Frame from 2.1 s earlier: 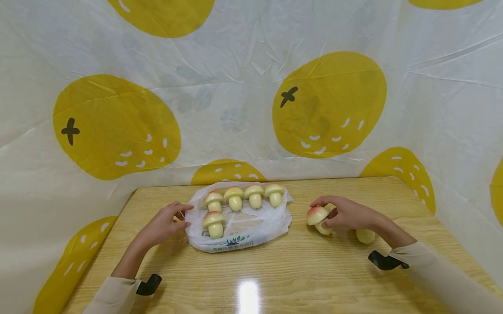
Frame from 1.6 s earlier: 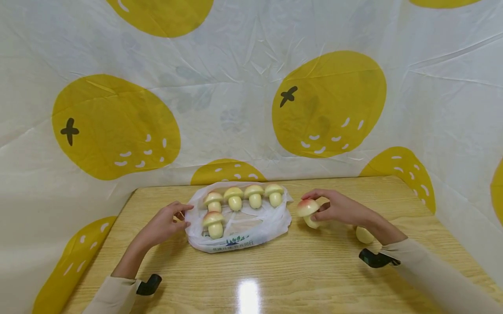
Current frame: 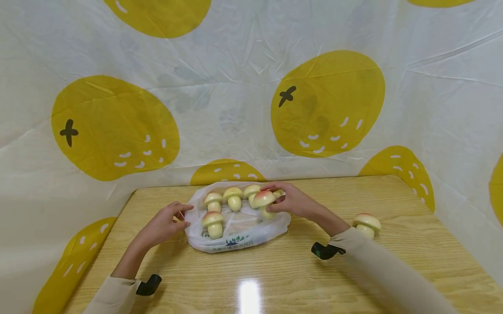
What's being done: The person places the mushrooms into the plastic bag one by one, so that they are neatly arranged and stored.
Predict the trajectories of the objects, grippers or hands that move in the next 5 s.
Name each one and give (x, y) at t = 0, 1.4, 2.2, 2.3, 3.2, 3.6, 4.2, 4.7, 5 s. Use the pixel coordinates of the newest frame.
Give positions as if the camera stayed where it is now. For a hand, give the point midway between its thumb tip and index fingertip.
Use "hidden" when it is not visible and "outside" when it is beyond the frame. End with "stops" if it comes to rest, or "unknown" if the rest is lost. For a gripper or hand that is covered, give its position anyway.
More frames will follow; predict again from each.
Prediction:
cream mushroom with reddish cap: (264, 203) (243, 214) (241, 217) stops
right hand: (268, 201) (244, 213) (243, 217) (243, 216) (242, 215) (243, 214) (252, 213) (269, 210) (277, 210)

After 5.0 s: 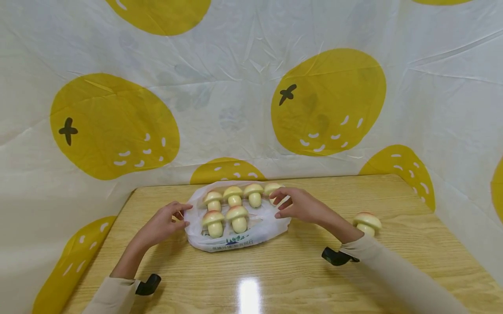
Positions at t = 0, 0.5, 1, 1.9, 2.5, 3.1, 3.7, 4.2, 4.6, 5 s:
cream mushroom with reddish cap: (366, 225) (366, 225) (366, 225) (366, 225) (366, 225) (366, 225) (362, 223) (359, 223) (354, 219) (341, 212)
right hand: (277, 209) (292, 209) (309, 208) (342, 209) (358, 211) (365, 218) (363, 219) (362, 219) (356, 216) (342, 208)

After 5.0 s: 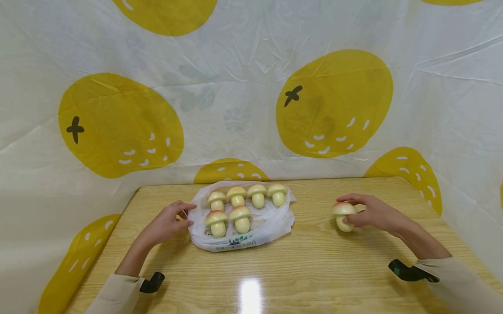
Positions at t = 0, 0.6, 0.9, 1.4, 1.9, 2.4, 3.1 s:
cream mushroom with reddish cap: (345, 215) (316, 205) (302, 202) (285, 199) (273, 201) (265, 207) (265, 214)
right hand: (347, 211) (318, 204) (304, 201) (287, 198) (274, 199) (267, 205) (267, 214)

